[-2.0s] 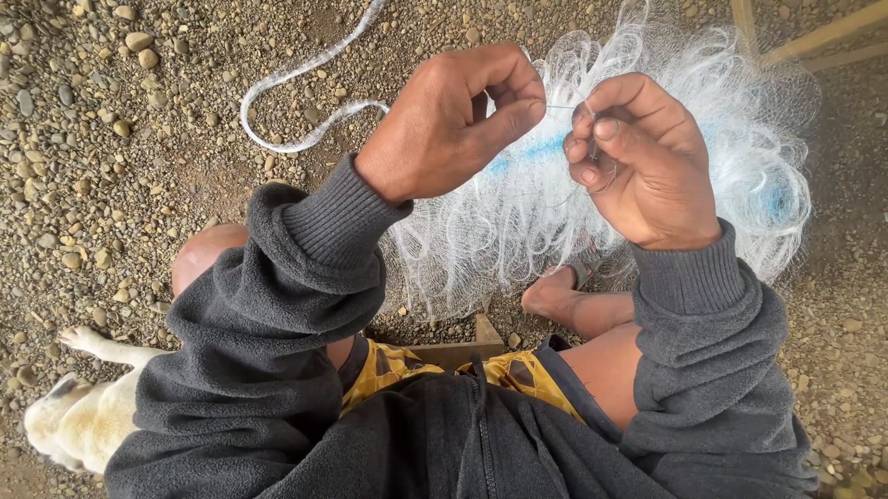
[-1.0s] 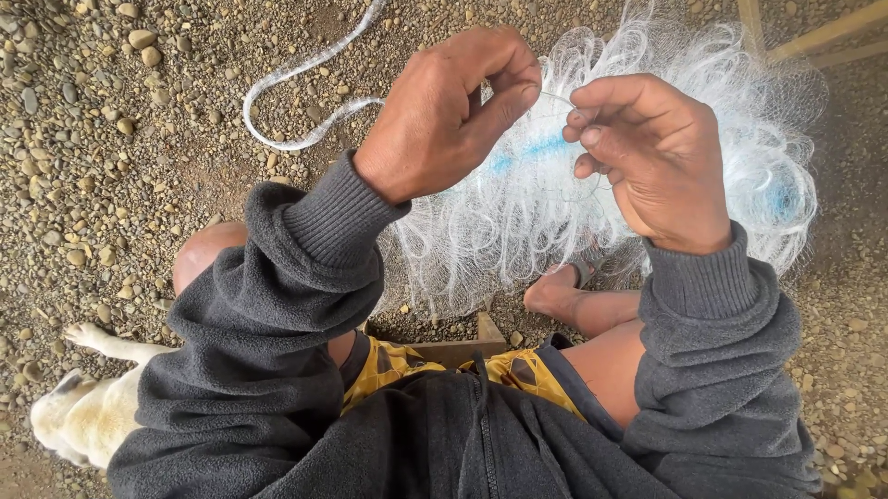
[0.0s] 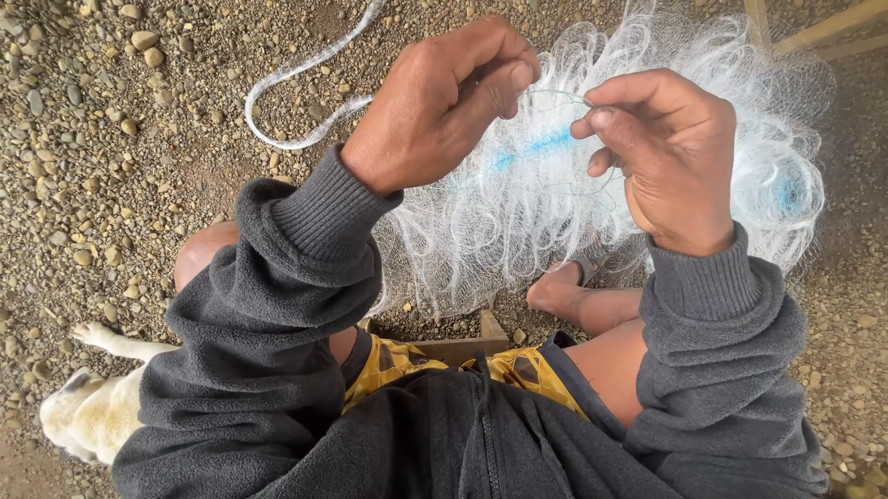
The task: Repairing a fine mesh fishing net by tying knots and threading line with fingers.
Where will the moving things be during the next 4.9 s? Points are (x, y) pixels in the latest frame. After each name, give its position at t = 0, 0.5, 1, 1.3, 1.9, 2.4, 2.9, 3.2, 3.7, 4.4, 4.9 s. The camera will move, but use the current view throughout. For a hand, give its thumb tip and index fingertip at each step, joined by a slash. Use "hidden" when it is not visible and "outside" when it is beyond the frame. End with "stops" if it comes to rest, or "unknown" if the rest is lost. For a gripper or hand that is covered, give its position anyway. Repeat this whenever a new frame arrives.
thin green fishing line: (580, 100) (580, 97) (578, 97) (578, 109) (564, 120) (552, 116) (557, 115) (555, 114) (556, 113) (557, 113) (564, 105)
left hand: (525, 75)/(531, 81) (515, 74)/(539, 78) (517, 99)/(524, 104) (510, 87)/(525, 103) (513, 78)/(526, 90) (523, 76)/(531, 88) (518, 68)/(526, 80) (517, 74)/(529, 81) (528, 87)/(534, 99) (528, 92)/(535, 62) (526, 88)/(542, 51)
right hand: (591, 111)/(591, 99) (596, 108)/(596, 101) (596, 109)/(598, 101) (594, 110)/(598, 102) (579, 126)/(579, 115) (569, 128)/(564, 116) (574, 128)/(569, 97) (569, 127)/(567, 81) (571, 121)/(555, 105) (588, 115)/(567, 105) (598, 111)/(574, 96)

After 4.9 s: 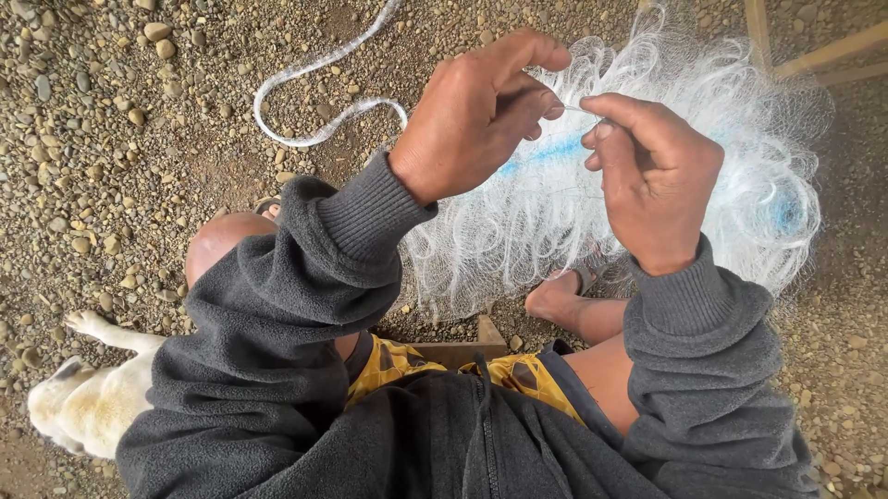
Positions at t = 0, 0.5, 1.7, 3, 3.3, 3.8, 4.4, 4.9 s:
left hand: (544, 95)/(562, 60) (552, 94)/(568, 55) (543, 78)/(574, 53) (553, 101)/(548, 112) (553, 108)/(553, 109) (543, 91)/(552, 100) (545, 102)/(535, 116) (552, 101)/(555, 96)
right hand: (612, 120)/(590, 104) (605, 124)/(588, 100) (593, 106)/(593, 117) (593, 111)/(600, 105) (579, 124)/(582, 88) (592, 111)/(591, 117) (592, 113)/(591, 116) (582, 119)/(581, 125)

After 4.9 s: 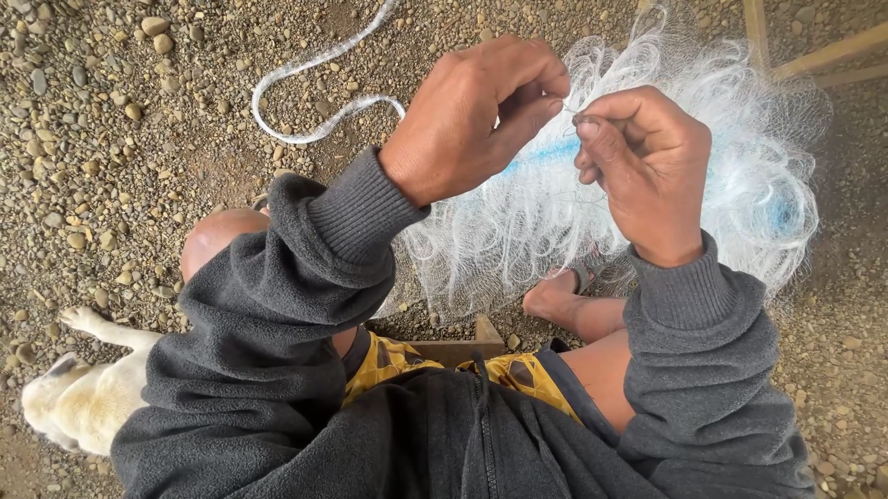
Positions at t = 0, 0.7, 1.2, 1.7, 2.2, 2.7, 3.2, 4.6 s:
thin green fishing line: (572, 114) (578, 116) (583, 109) (578, 136) (584, 109) (600, 115) (611, 148) (584, 109)
left hand: (553, 99)/(556, 94) (567, 111)/(581, 99) (550, 81)/(557, 79) (564, 90)/(571, 90) (555, 80)/(562, 84) (574, 102)/(592, 64) (561, 143)/(561, 146) (573, 114)/(569, 125)
right hand: (583, 117)/(582, 123) (582, 122)/(580, 128) (597, 130)/(591, 133) (642, 101)/(643, 76) (583, 126)/(579, 132) (618, 113)/(601, 125) (659, 108)/(637, 114) (579, 127)/(584, 102)

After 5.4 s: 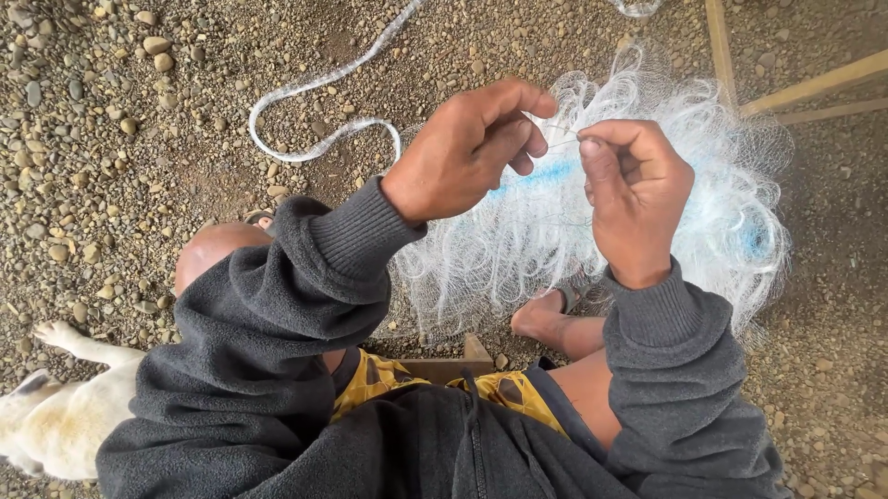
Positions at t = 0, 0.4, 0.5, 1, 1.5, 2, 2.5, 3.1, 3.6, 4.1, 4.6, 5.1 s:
thin green fishing line: (569, 140) (566, 138) (565, 138) (558, 144) (556, 154) (552, 162) (550, 170) (551, 153) (556, 157) (550, 160) (544, 166) (541, 159)
left hand: (519, 125)/(550, 117) (541, 132)/(551, 135) (542, 130)/(548, 140) (540, 130)/(540, 145) (530, 123)/(523, 138) (536, 137)/(532, 152) (519, 163)/(518, 173) (523, 143)/(517, 156) (525, 138)/(518, 151) (536, 143)/(530, 157) (533, 141)/(538, 134) (534, 138)/(532, 137)
right hand: (589, 136)/(585, 138) (587, 139)/(585, 139) (587, 140)/(584, 141) (574, 148)/(570, 147) (577, 162)/(575, 170) (569, 155)/(553, 169) (578, 156)/(563, 170) (579, 168)/(564, 158) (580, 172)/(570, 163) (573, 173)/(563, 165) (565, 175)/(555, 171) (560, 169)/(549, 166)

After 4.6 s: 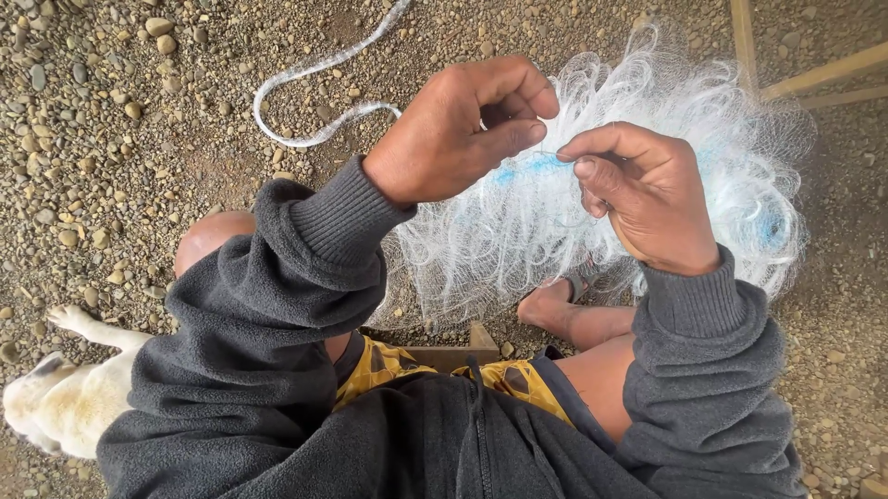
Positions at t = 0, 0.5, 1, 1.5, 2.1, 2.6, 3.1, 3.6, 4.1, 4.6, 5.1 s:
thin green fishing line: (554, 154) (551, 146) (554, 140) (548, 144) (561, 125) (568, 131) (565, 129) (570, 132) (555, 121) (552, 108) (532, 146)
left hand: (543, 127)/(548, 120) (544, 124)/(542, 122) (539, 118)/(537, 117) (544, 120)/(541, 122) (553, 118)/(565, 103) (548, 104)/(553, 101) (497, 56)/(499, 68) (492, 51)/(491, 60) (483, 41)/(481, 50) (451, 20)/(463, 34) (522, 98)/(526, 101)
right hand: (576, 162)/(565, 159) (570, 157)/(559, 153) (575, 151)/(566, 144) (570, 156)/(558, 151) (571, 145)/(563, 139) (578, 153)/(568, 137) (604, 173)/(608, 129) (639, 147)/(622, 122) (640, 144)/(598, 134) (639, 154)/(598, 134) (587, 132)/(561, 112)

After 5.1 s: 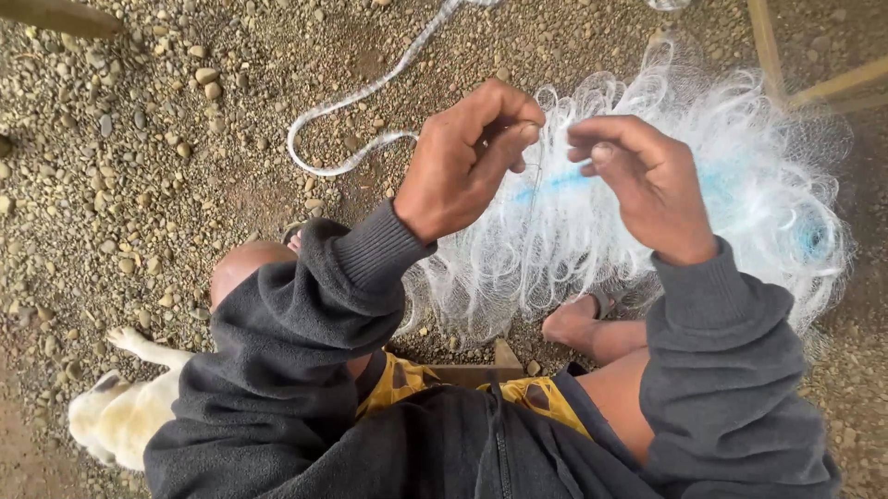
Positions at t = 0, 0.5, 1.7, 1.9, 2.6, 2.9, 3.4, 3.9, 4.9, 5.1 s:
thin green fishing line: (538, 169) (557, 156) (598, 192) (596, 197) (585, 202) (579, 194) (574, 193) (566, 191) (584, 183) (583, 189)
left hand: (526, 125)/(530, 128) (542, 137)/(543, 137) (544, 207)/(544, 206) (538, 191)/(540, 194) (537, 207)/(535, 207) (541, 187)/(536, 191) (543, 174)/(532, 183) (532, 164)/(526, 175) (553, 195)/(548, 181) (568, 206)/(561, 198)
right hand: (591, 154)/(568, 135) (558, 168)/(548, 169) (631, 153)/(619, 158) (629, 162)/(614, 164) (609, 178)/(596, 175) (593, 191)/(587, 186) (582, 199)/(575, 185) (583, 202)/(563, 184) (582, 176)/(574, 169) (580, 179)/(575, 174)

